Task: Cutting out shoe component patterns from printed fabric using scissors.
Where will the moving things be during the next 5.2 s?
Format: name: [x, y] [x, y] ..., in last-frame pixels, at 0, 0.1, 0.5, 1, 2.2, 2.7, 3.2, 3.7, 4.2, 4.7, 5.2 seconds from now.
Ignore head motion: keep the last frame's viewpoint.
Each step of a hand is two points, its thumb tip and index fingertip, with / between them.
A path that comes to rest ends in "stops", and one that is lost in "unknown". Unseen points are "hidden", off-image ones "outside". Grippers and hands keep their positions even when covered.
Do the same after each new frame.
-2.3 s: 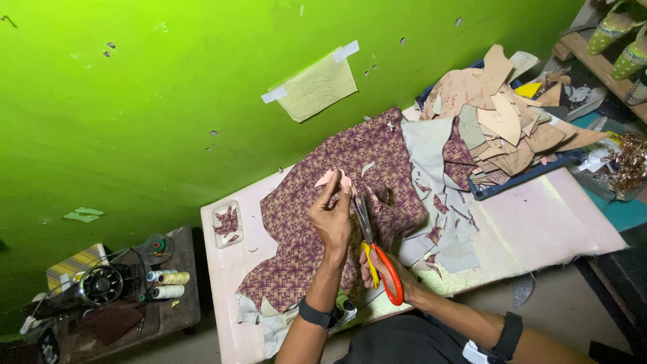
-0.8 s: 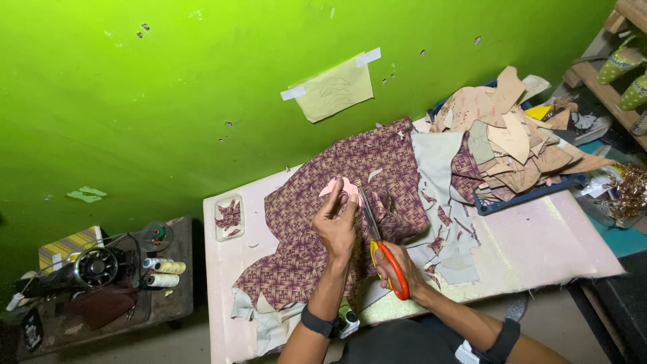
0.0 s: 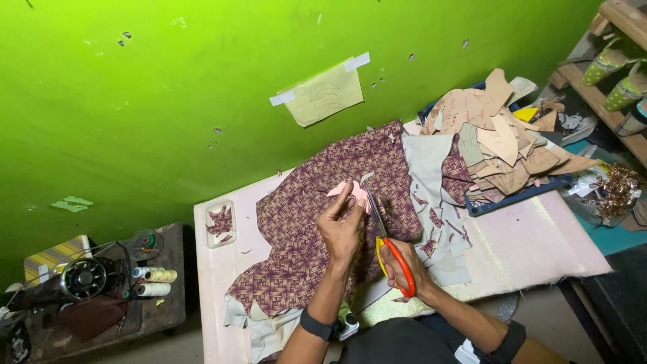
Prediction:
scissors with orange and yellow handles: [383, 239] [384, 238] [401, 230] [486, 210] [583, 239] [574, 239] [573, 235] [570, 236] [579, 239] [575, 235] [568, 234]
pink pattern template with fabric piece: [352, 191] [353, 191] [361, 195] [433, 223] [545, 194] [540, 192] [539, 192] [541, 194] [542, 197] [549, 200] [553, 203]
left hand: [361, 201]/[348, 183] [364, 203]/[350, 183] [370, 206]/[360, 185] [430, 241]/[441, 218] [551, 198]/[540, 186] [544, 197]/[531, 183] [545, 196]/[534, 186] [549, 199]/[539, 188] [549, 205]/[542, 192] [556, 207]/[546, 193] [562, 208]/[552, 192]
right hand: [385, 246]/[383, 262] [387, 246]/[385, 261] [398, 240]/[399, 254] [448, 232]/[464, 228] [603, 268]/[562, 248] [603, 278]/[557, 256] [600, 276]/[567, 257] [599, 281]/[569, 260] [601, 283]/[571, 253] [591, 278]/[558, 245] [586, 274]/[549, 246]

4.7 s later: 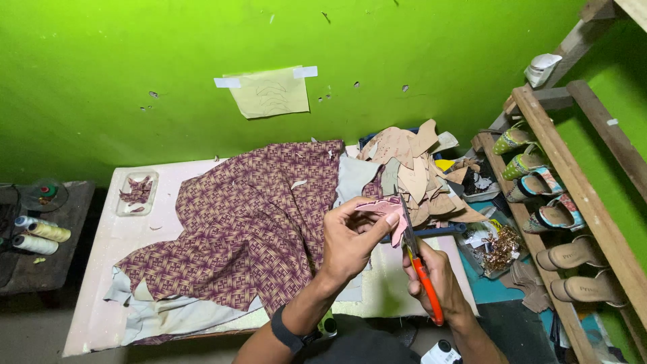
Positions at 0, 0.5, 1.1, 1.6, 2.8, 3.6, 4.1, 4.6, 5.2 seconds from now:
scissors with orange and yellow handles: [413, 252] [413, 251] [448, 236] [440, 237] [408, 269] [414, 267] [412, 265] [422, 258] [426, 250]
pink pattern template with fabric piece: [390, 211] [392, 214] [390, 232] [391, 234] [376, 228] [388, 237] [390, 235] [391, 236] [393, 253]
left hand: [392, 218]/[391, 206] [395, 219]/[395, 206] [392, 243]/[392, 238] [393, 238]/[390, 241] [380, 230]/[378, 231] [391, 238]/[389, 241] [393, 236]/[394, 236] [395, 237]/[393, 239] [392, 267]/[382, 261]
right hand: [406, 285]/[407, 261] [409, 284]/[403, 263] [414, 252]/[428, 246] [405, 252]/[420, 248] [400, 286]/[414, 287] [411, 299]/[407, 276] [417, 296]/[404, 276] [406, 272]/[410, 274] [398, 258]/[413, 259]

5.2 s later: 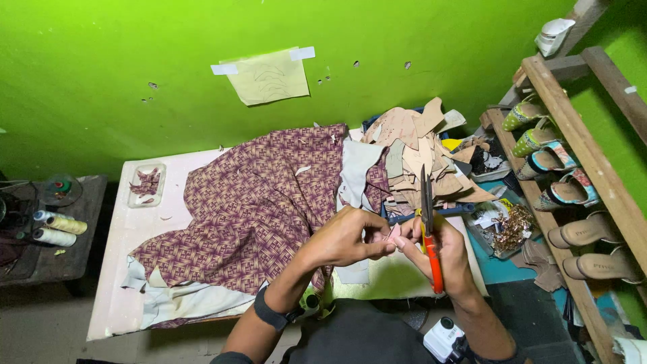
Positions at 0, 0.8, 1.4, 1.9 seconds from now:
scissors with orange and yellow handles: [428, 231] [457, 215] [465, 213] [447, 221]
pink pattern template with fabric piece: [393, 235] [397, 214] [402, 209] [394, 208]
left hand: [392, 249]/[383, 243] [395, 221]/[390, 220] [399, 221]/[398, 192] [393, 221]/[393, 187]
right hand: [399, 240]/[414, 240] [418, 228]/[431, 225] [422, 225]/[436, 223] [409, 234]/[425, 233]

